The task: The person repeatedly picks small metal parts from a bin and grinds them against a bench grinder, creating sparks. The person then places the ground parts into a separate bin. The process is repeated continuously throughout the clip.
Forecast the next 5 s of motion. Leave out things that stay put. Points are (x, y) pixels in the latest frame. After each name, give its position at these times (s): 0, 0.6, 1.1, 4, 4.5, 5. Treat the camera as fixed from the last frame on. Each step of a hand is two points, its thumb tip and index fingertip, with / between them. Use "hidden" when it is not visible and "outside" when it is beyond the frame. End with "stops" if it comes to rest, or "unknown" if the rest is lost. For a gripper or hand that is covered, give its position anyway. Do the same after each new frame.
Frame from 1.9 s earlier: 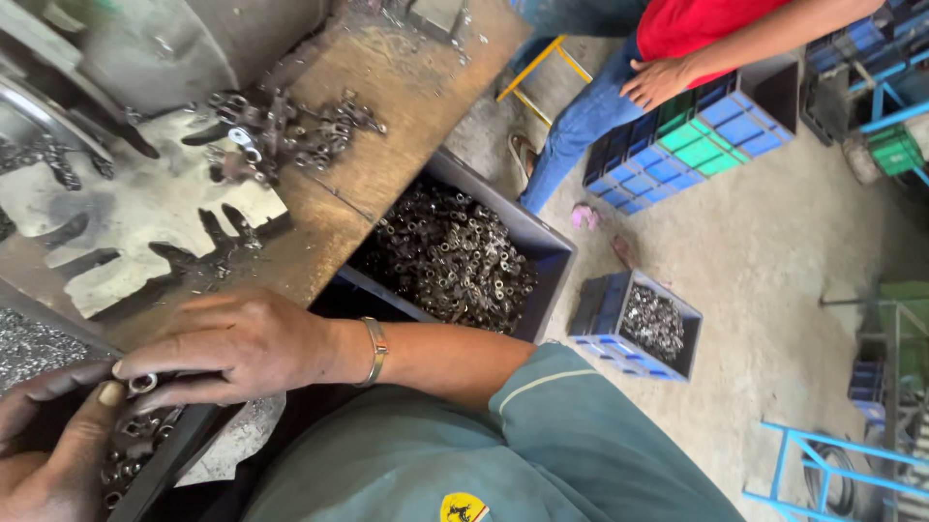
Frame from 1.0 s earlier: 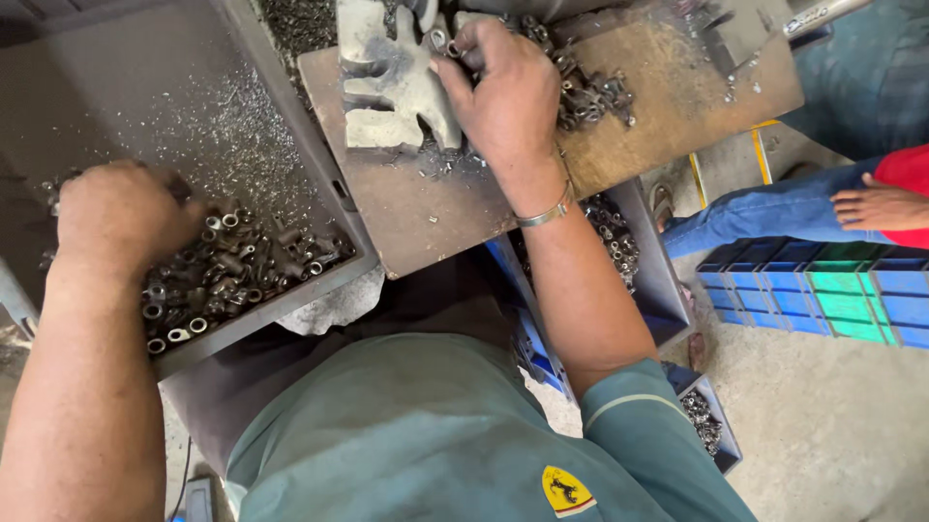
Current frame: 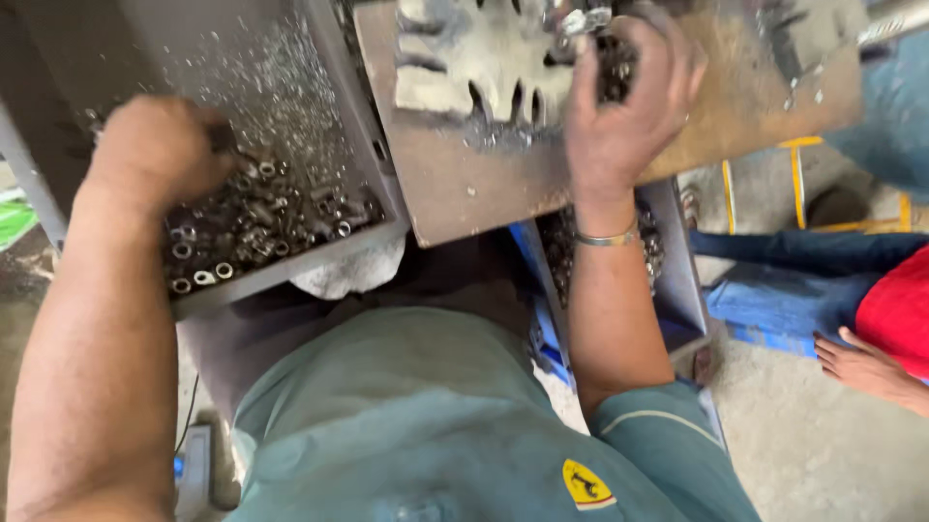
small metal eyelet part: hidden (353, 194) (403, 168) hidden hidden hidden
small metal eyelet part: hidden hidden hidden (474, 96) (500, 23) (521, 48)
left hand: (229, 162)/(221, 135) (336, 141)/(346, 145) (393, 179)/(396, 152) unknown
right hand: (573, 56)/(606, 36) (367, 220)/(383, 174) (409, 201)/(429, 154) (465, 118)/(491, 79) (467, 33)/outside (498, 53)/(528, 13)

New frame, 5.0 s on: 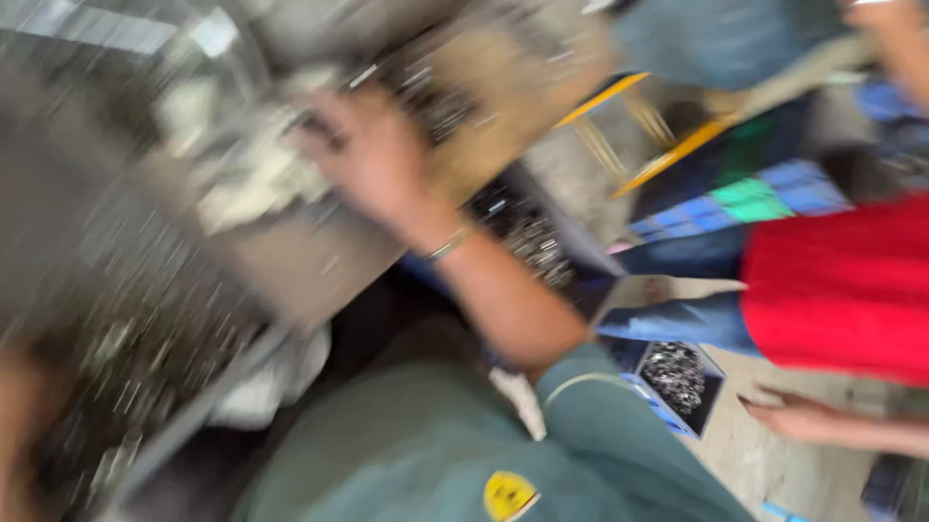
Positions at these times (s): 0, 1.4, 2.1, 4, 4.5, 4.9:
small metal eyelet part: hidden hidden hidden hidden (359, 194) (298, 147)
left hand: (76, 356)/(59, 346) (173, 244)/(166, 228) (205, 272)/(206, 258) (194, 338)/(197, 323) (174, 298)/(160, 279) (236, 283)/(205, 268)
right hand: (299, 141)/(306, 100) (345, 139)/(363, 113) (243, 347)/(227, 304) (294, 146)/(309, 142) (319, 202)/(330, 163) (286, 168)/(306, 139)

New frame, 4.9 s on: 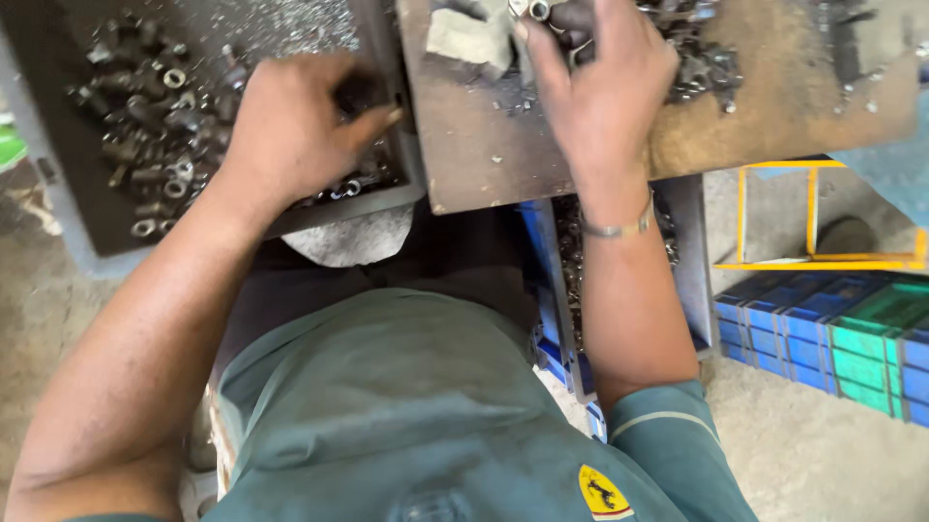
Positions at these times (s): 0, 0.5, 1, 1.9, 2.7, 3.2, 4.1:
small metal eyelet part: hidden hidden hidden (442, 128) outside hidden hidden
left hand: (399, 120)/(380, 87) (369, 174)/(364, 151) (379, 177)/(372, 153) (407, 135)/(412, 108) (142, 77)/(99, 64) (196, 74)/(171, 49) (351, 84)/(348, 43)

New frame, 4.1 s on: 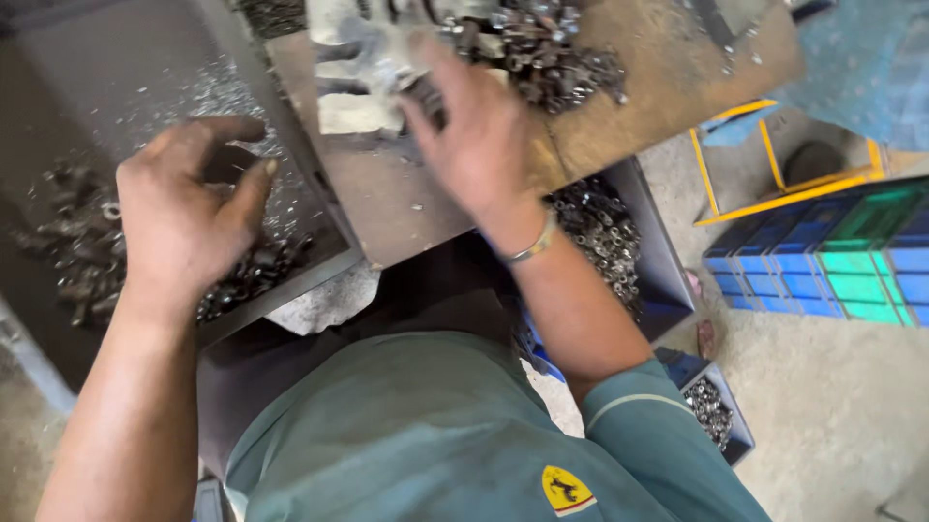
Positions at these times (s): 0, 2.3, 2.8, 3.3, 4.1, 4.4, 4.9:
bunch of small metal parts: (552, 58) (556, 64) (542, 71) (644, 202) hidden hidden hidden
small metal eyelet part: hidden hidden hidden hidden (450, 67) (420, 15) outside
right hand: (388, 105)/(413, 50) (485, 56)/(512, 8) (478, 75)/(500, 20) (632, 223)/(640, 175) (423, 70)/(451, 29) (405, 34)/(439, 11) (412, 18)/outside

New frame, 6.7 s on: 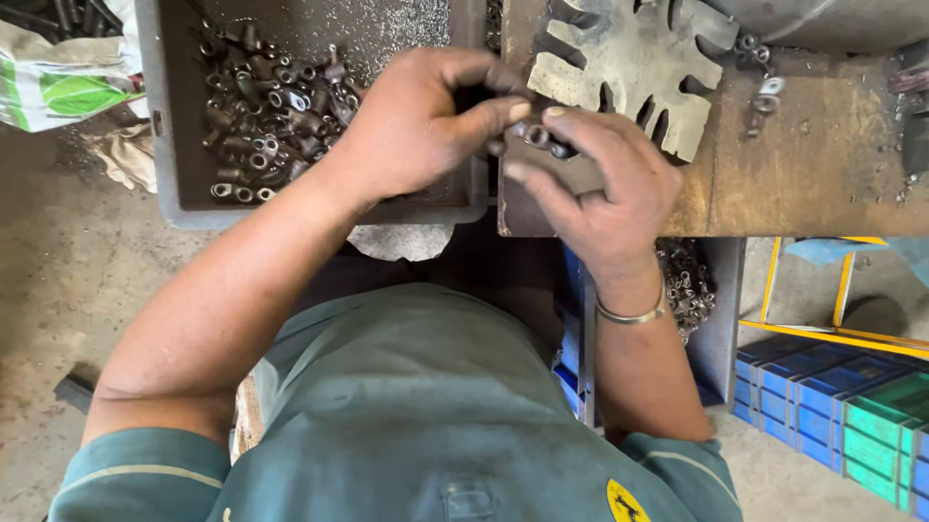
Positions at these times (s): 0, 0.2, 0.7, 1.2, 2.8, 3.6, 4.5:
small metal eyelet part: (540, 136) (610, 119) (687, 36) hidden hidden hidden hidden
left hand: (509, 115)/(510, 103) (487, 104)/(486, 76) (388, 195)/(395, 164) (415, 172)/(416, 132) (295, 165)/(261, 142) (263, 163)/(266, 151) (272, 154)/(274, 145)
right hand: (525, 157)/(570, 118) (576, 110)/(616, 90) (654, 31)/(700, 35) (660, 41)/(714, 35) (638, 53)/(694, 33) (537, 206)/(556, 204) (497, 255)/(511, 245)

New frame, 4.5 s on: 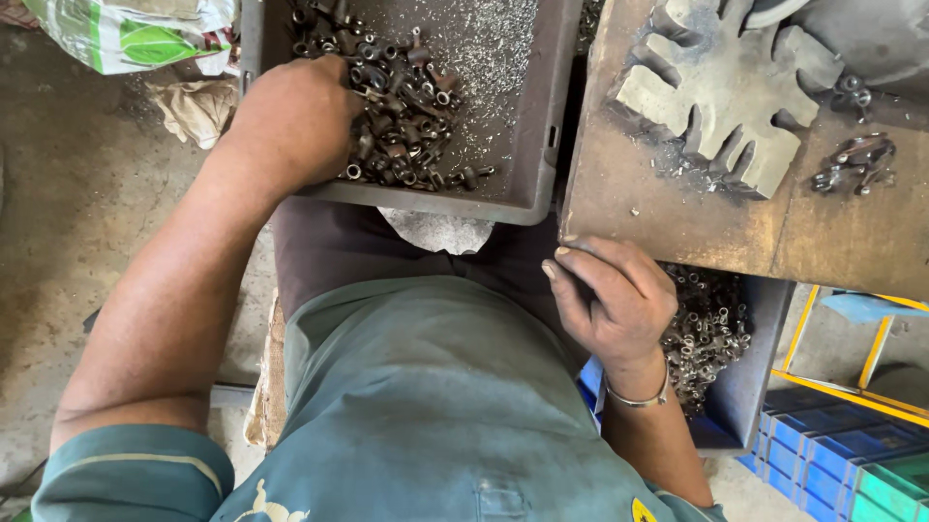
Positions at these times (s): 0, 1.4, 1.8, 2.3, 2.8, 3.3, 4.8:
small metal eyelet part: hidden hidden hidden (608, 154) (776, 65) hidden hidden
left hand: (338, 127)/(341, 118) (308, 89)/(314, 67) (350, 72)/(344, 45) (562, 165)/(578, 110) (465, 183)/(459, 155) (489, 174)/(485, 143) (374, 40)/(344, 29)
right hand: (549, 260)/(566, 252) (754, 50)/(815, 51) (792, 71)/(856, 66) (610, 167)/(653, 145) (748, 62)/(808, 66) (758, 73)/(821, 68) (720, 48)/(794, 56)

